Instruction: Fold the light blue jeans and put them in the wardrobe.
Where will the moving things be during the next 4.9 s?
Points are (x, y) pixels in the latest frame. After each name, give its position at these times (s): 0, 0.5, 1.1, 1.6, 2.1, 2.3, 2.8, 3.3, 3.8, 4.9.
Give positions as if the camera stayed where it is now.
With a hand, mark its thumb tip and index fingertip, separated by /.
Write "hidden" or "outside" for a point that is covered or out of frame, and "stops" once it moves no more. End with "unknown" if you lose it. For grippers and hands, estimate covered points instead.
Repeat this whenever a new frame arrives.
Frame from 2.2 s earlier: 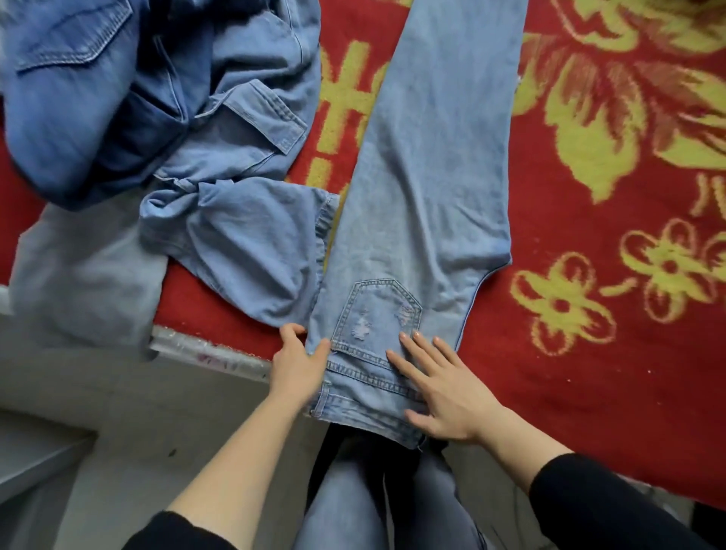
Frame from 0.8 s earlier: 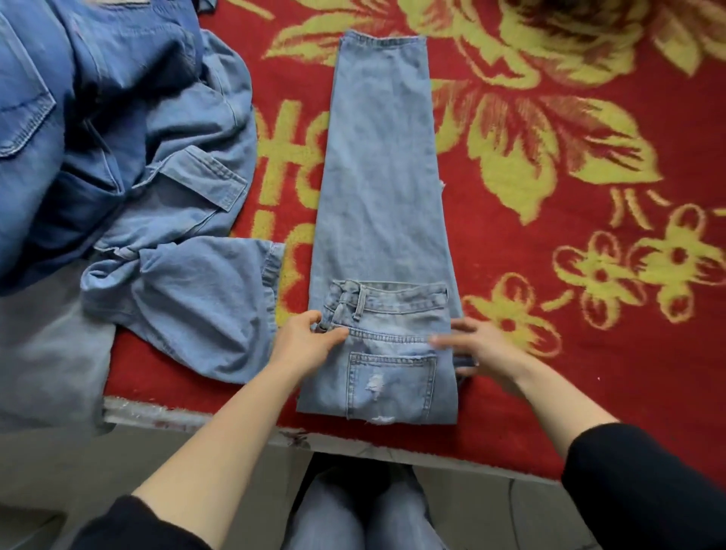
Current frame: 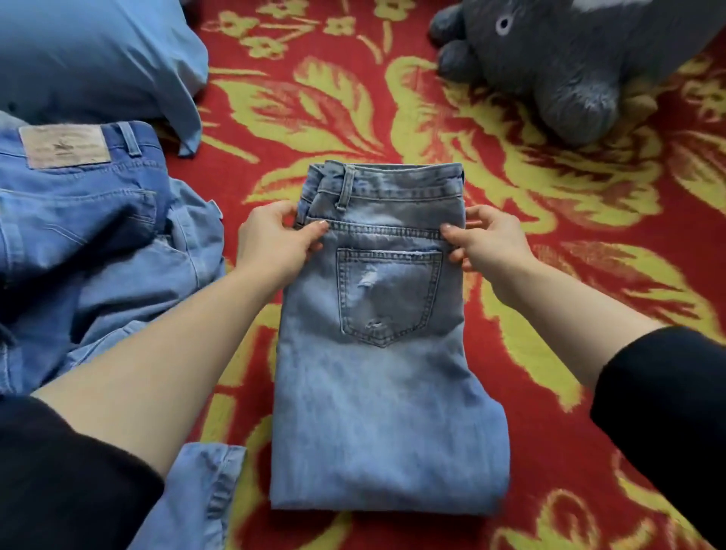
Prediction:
light blue ripped jeans: (383, 346) (383, 341) (384, 332) (395, 498) outside (398, 520) (393, 487) (397, 547) outside hidden
left hand: (329, 220)/(325, 220) (342, 297)/(335, 261) (328, 480)/(355, 422) outside outside (345, 465)/(328, 471) (357, 398)/(355, 346) (357, 461)/(350, 426) outside unknown
right hand: (444, 227)/(446, 225) (435, 284)/(427, 260) (424, 479)/(416, 436) outside outside (456, 452)/(475, 448) (433, 401)/(426, 363) (425, 473)/(417, 442) outside unknown

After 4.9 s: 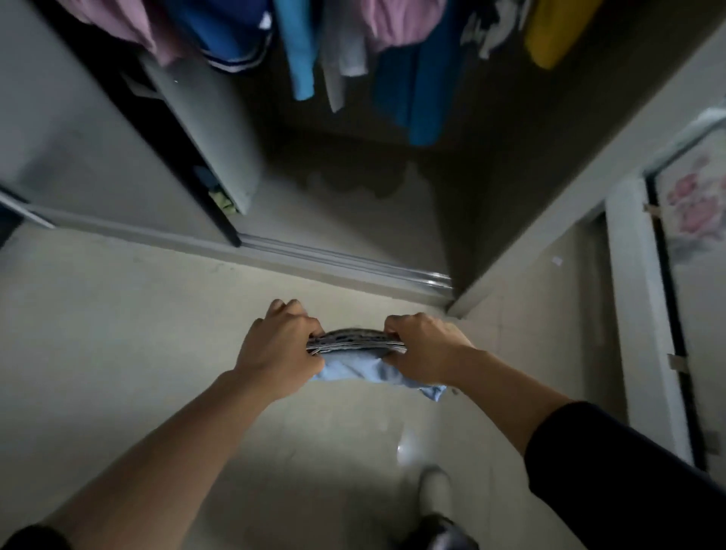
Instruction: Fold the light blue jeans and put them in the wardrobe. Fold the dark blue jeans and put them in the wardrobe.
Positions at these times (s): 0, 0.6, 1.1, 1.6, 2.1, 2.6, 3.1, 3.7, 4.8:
light blue ripped jeans: (361, 358) (309, 224) (298, 184) (302, 165) (303, 158) (303, 158) hidden hidden hidden
left hand: (315, 356)/(326, 338) (281, 207)/(283, 202) (279, 195)/(280, 184) (279, 190)/(276, 172) (293, 200)/(289, 188) (368, 207)/(371, 198) (580, 200)/(579, 198) outside outside
right hand: (389, 350)/(389, 340) (314, 210)/(319, 200) (316, 203)/(314, 195) (312, 193)/(313, 173) (318, 208)/(325, 187) (375, 229)/(399, 210) (568, 251)/(666, 236) outside outside

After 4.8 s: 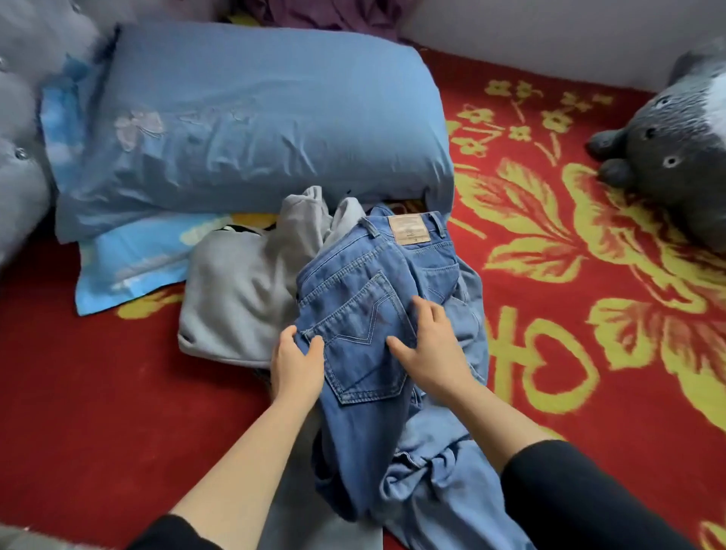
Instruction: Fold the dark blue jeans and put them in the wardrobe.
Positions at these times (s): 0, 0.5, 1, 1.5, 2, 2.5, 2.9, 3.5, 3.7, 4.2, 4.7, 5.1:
dark blue jeans: (365, 346) (364, 365) (369, 410) (361, 428) (456, 459) hidden hidden outside outside hidden outside outside
left hand: (317, 334)/(293, 325) (316, 304)/(275, 305) (326, 417)/(341, 379) (307, 405)/(288, 418) (418, 452)/(430, 463) unknown
right hand: (388, 336)/(413, 294) (398, 366)/(388, 364) (418, 314)/(385, 263) (483, 334)/(477, 328) (709, 460)/(692, 456) unknown

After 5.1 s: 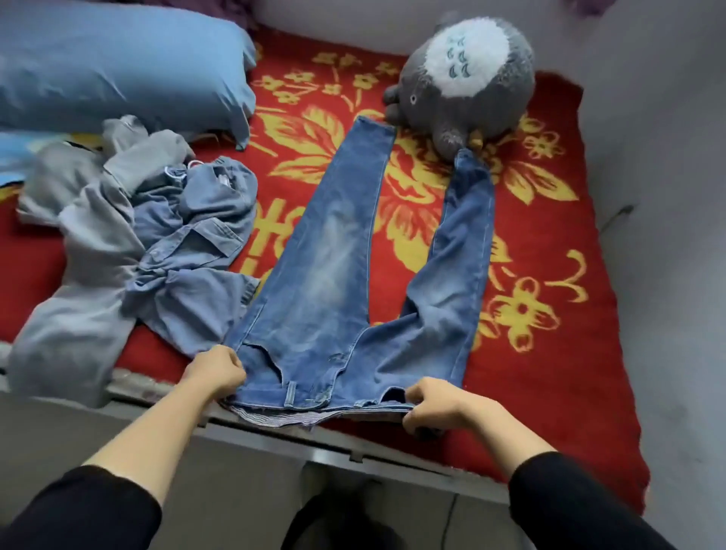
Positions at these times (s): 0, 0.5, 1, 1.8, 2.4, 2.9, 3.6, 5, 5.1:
dark blue jeans: (352, 312) (353, 326) (359, 334) (340, 319) (319, 291) (350, 269) (363, 257) (344, 249) (340, 251)
left hand: (231, 374)/(240, 377) (311, 437)/(295, 404) (413, 462)/(387, 412) (284, 396)/(286, 388) (252, 350)/(243, 332) (322, 253)/(316, 245) (347, 238)/(339, 246) (302, 217)/(300, 227) (301, 219)/(299, 232)
right hand: (411, 428)/(420, 421) (393, 428)/(403, 431) (436, 365)/(443, 363) (359, 271)/(371, 278) (287, 291)/(287, 288) (379, 221)/(382, 218) (431, 186)/(443, 193) (369, 174)/(380, 185) (369, 195)/(380, 204)

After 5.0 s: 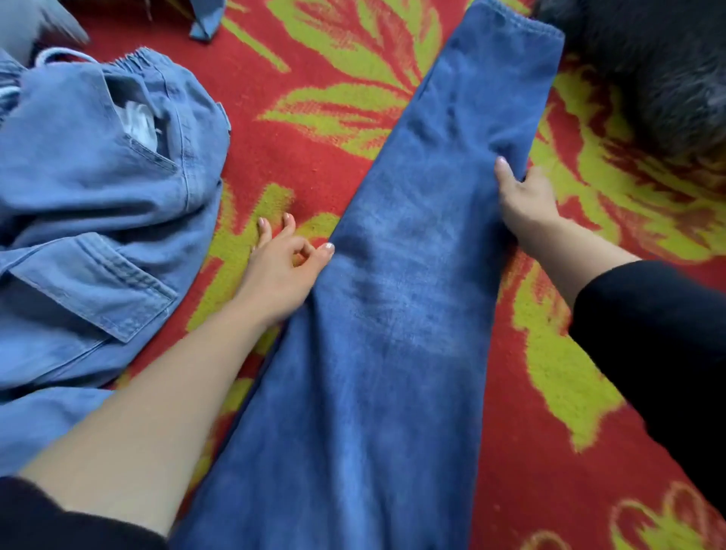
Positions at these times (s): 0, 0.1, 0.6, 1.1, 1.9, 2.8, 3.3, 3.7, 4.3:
dark blue jeans: (397, 295) (391, 310) (362, 412) (324, 540) outside outside (427, 503) (426, 363) (423, 365)
left hand: (327, 245)/(317, 266) (323, 259)/(315, 286) (248, 440)/(240, 430) outside outside outside (380, 310)/(384, 315) (413, 135)/(399, 123) outside/(366, 463)
right hand: (496, 157)/(503, 180) (489, 212)/(503, 232) (459, 384)/(447, 401) outside outside outside (533, 398)/(540, 363) (529, 226)/(552, 200) outside/(442, 499)

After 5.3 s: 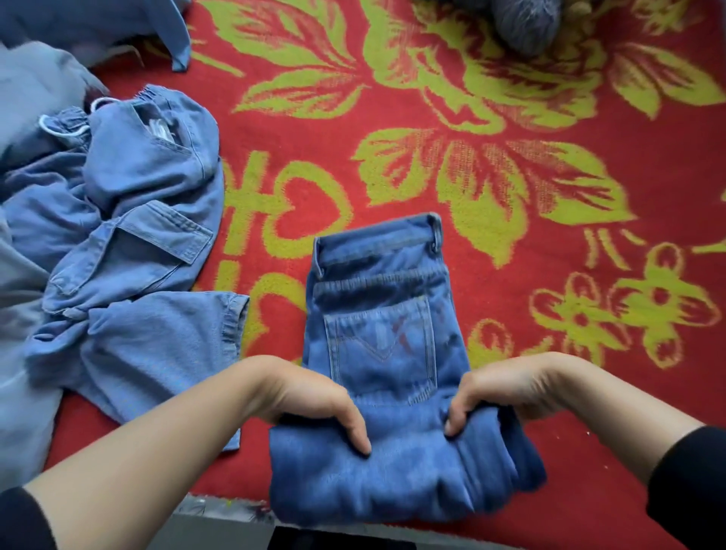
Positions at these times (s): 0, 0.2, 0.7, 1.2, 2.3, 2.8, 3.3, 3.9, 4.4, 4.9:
dark blue jeans: (391, 380) (391, 370) (388, 321) (386, 336) outside outside outside outside outside outside
left hand: (359, 454)/(356, 468) (363, 411)/(356, 422) (363, 253)/(343, 256) (355, 257)/(352, 227) outside outside outside outside outside outside
right hand: (453, 447)/(449, 450) (440, 396)/(444, 398) (431, 264)/(429, 248) (398, 271)/(388, 217) outside outside outside outside outside outside

